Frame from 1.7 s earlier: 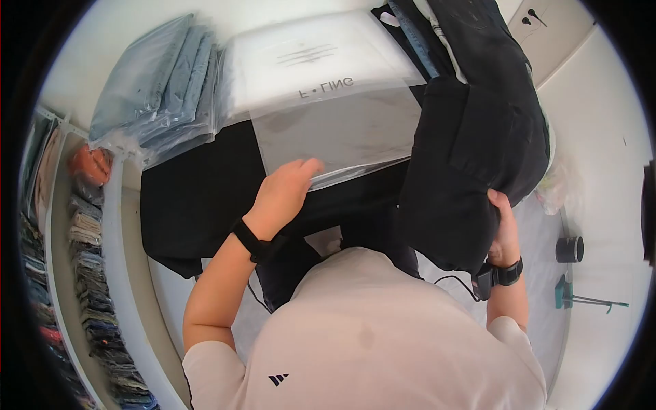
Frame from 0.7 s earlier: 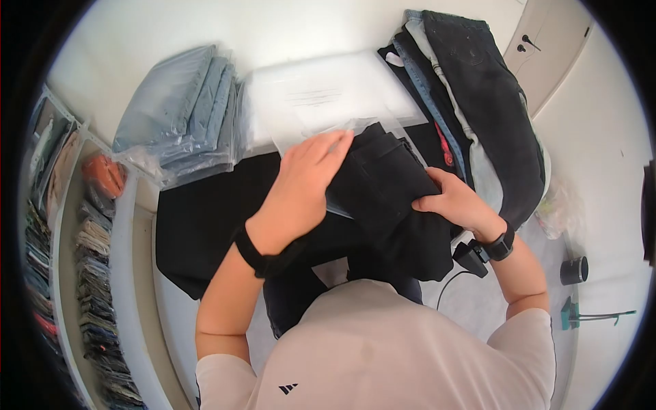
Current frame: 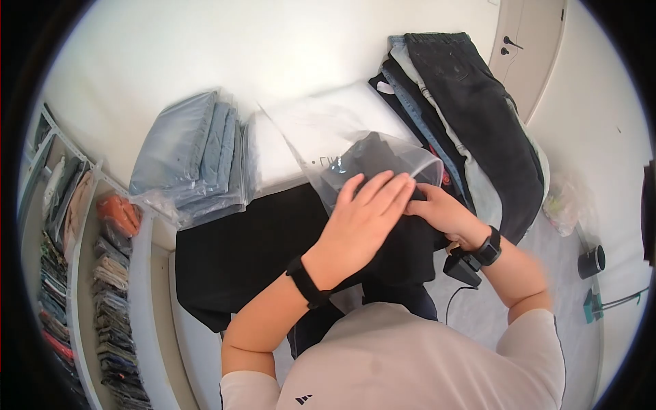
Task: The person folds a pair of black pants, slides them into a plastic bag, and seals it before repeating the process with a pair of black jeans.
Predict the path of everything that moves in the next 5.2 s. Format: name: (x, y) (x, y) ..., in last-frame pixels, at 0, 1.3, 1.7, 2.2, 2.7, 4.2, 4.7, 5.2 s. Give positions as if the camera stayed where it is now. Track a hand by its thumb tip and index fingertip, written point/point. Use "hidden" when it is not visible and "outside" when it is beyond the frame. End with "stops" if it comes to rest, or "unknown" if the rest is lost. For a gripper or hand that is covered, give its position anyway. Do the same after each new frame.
folded black pants: (387, 200) (351, 181) (351, 181) (325, 174) (322, 163) (319, 193) stops
clear plastic zip bag: (354, 164) (368, 191) (364, 198) (346, 201) (343, 196) (337, 216) (338, 215) (337, 223)
left hand: (380, 217)/(407, 182) (364, 272)/(377, 260) (352, 276)/(362, 265) (338, 292)/(345, 281) (336, 288)/(343, 277) (295, 291)/(301, 302) (291, 292)/(292, 307) (275, 303)/(274, 319)
right hand: (404, 206)/(401, 201) (395, 143)/(396, 141) (331, 232)/(324, 195) (329, 228)/(304, 194) (328, 209)/(310, 175) (372, 296)/(361, 293) (312, 303)/(298, 299) (393, 277)/(386, 267)

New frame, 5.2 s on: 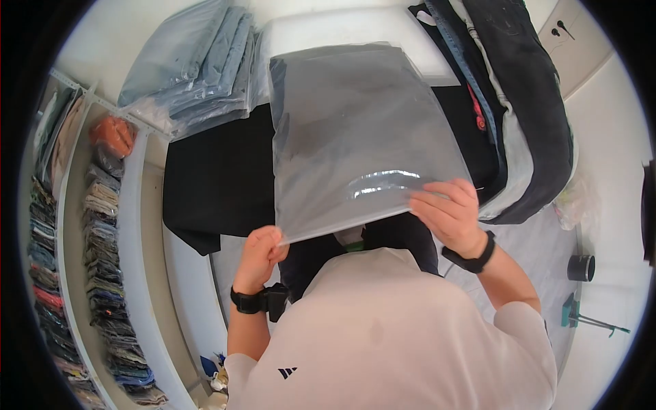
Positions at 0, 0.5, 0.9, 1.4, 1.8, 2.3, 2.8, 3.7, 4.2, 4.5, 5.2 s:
folded black pants: (348, 102) (349, 90) (349, 83) (354, 115) (358, 117) (355, 121) (359, 119) (360, 119) (352, 118) stops
clear plastic zip bag: (361, 138) (365, 134) (362, 125) (362, 156) (365, 159) (365, 162) (368, 166) (370, 163) (359, 123) (362, 121) (359, 126)
left hand: (271, 228)/(267, 248) (288, 126)/(289, 139) (302, 129)/(298, 131) (267, 181)/(269, 172) (291, 205)/(299, 186) (274, 193)/(283, 185) (278, 204)/(284, 189) (286, 204)/(289, 196) (267, 142)/(275, 172) (266, 143)/(274, 173) (270, 165)/(276, 187)
right hand: (419, 216)/(415, 202) (420, 96)/(423, 108) (419, 107)/(415, 103) (460, 151)/(463, 136) (450, 167)/(437, 158) (482, 164)/(479, 153) (458, 167)/(455, 156) (450, 174)/(447, 166) (457, 128)/(448, 150) (472, 126)/(457, 141) (437, 99)/(435, 113)

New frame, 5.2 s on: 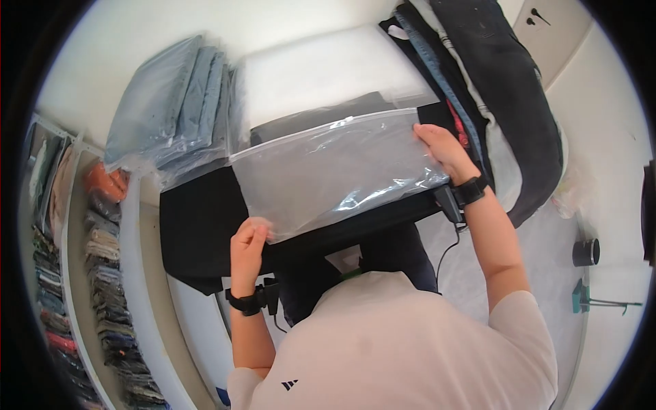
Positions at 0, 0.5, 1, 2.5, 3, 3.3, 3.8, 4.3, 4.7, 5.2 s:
folded black pants: (333, 159) (327, 161) (335, 168) (332, 160) (334, 162) (342, 166) (340, 161) (335, 167) (336, 162) (345, 217)
clear plastic zip bag: (338, 166) (335, 167) (337, 173) (336, 165) (337, 168) (345, 170) (343, 167) (337, 172) (340, 166) (345, 210)
right hand: (415, 124)/(415, 139) (448, 179)/(440, 182) (438, 173)/(435, 191) (366, 195)/(358, 169) (378, 156)/(370, 134) (352, 140)/(351, 134) (414, 116)/(416, 113) (415, 209)/(407, 170) (417, 206)/(415, 164) (456, 228)/(458, 185)

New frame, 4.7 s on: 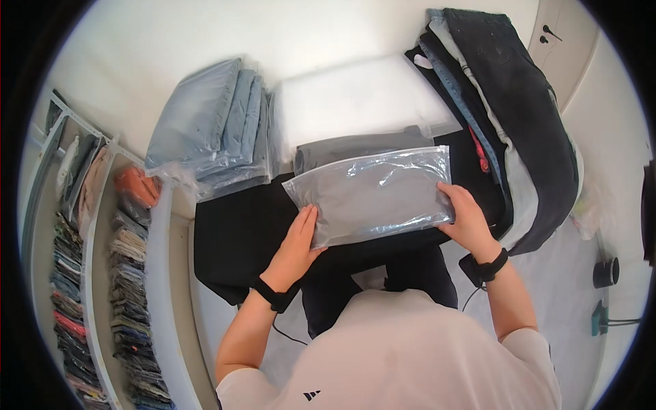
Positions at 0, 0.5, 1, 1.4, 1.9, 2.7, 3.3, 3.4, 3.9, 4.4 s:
folded black pants: (369, 184) (377, 229) (361, 176) (364, 171) (372, 203) (367, 205) (164, 88) (176, 97) (191, 98) (191, 98)
clear plastic zip bag: (372, 189) (377, 223) (361, 172) (364, 171) (372, 203) (367, 205) (164, 88) (176, 97) (191, 98) (191, 98)
left hand: (321, 247)/(316, 208) (274, 249)/(272, 231) (288, 212)/(281, 181) (292, 196)/(293, 193) (282, 204)/(297, 210) (294, 218)/(309, 204) (134, 114)/(142, 108) (152, 113)/(157, 112) (167, 103)/(172, 110) (180, 120)/(164, 117)
right hand: (441, 225)/(439, 187) (473, 241)/(475, 203) (438, 182)/(436, 167) (447, 154)/(438, 160) (448, 185)/(437, 192) (458, 161)/(444, 166) (445, 177)/(439, 177) stops

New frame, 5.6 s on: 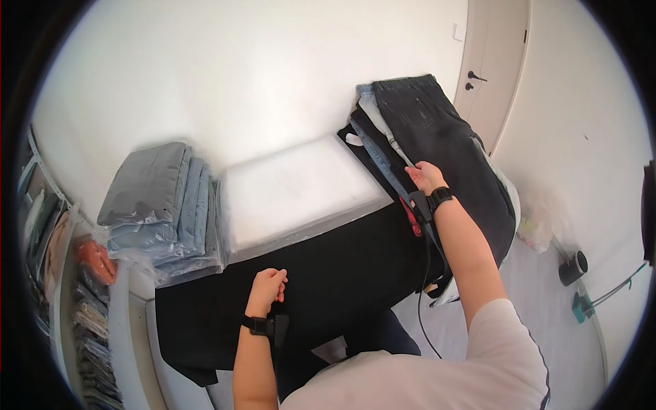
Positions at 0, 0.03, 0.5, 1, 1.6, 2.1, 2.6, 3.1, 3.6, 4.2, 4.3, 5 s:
black elastic-waist jeans: (449, 152) (450, 152) (461, 126) (473, 182) (468, 204) (453, 201) (471, 213) (525, 241) (571, 292) (566, 343) (569, 337) (553, 345)
left hand: (284, 271)/(285, 282) (285, 271)/(285, 282) (284, 271)/(285, 282) (284, 270)/(285, 282) (362, 252)/(355, 252) (399, 219)/(398, 228) (419, 198)/(417, 190) (535, 191)/(532, 184) (636, 241)/(632, 232) (595, 261)/(584, 246) (594, 256)/(583, 243) (587, 288)/(583, 280)
right hand: (415, 164)/(414, 162) (415, 163)/(414, 161) (479, 113)/(477, 111) (541, 198)/(535, 191) (497, 228)/(489, 230) (431, 129)/(433, 118) (472, 117)/(473, 110) (624, 189)/(621, 181) unknown

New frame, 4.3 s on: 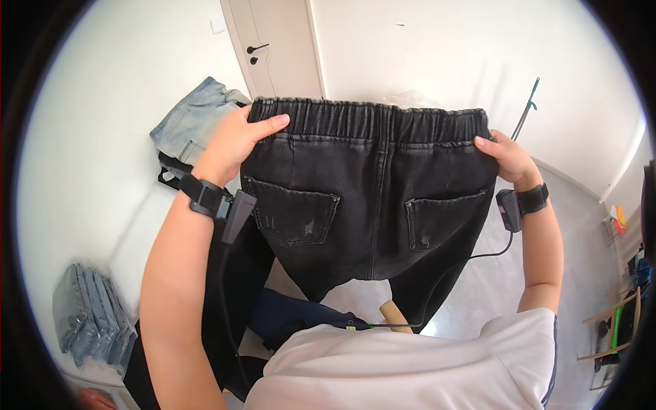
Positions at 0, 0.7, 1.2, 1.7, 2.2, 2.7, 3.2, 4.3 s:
black elastic-waist jeans: (369, 210) (314, 237) (316, 230) (322, 229) (320, 231) (340, 234) (327, 238) (332, 244)
left hand: (288, 119)/(285, 119) (314, 151)/(321, 146) (281, 157)/(284, 148) (275, 159)/(278, 150) (273, 157)/(273, 140) (296, 198)/(290, 166) (304, 189)/(302, 175) (301, 211)/(297, 195)
right hand: (474, 136)/(460, 135) (304, 188)/(321, 147) (358, 179)/(352, 144) (369, 171)/(379, 163) (366, 165)/(371, 155) (369, 161)/(369, 151) (372, 188)/(373, 143) (375, 231)/(369, 208)

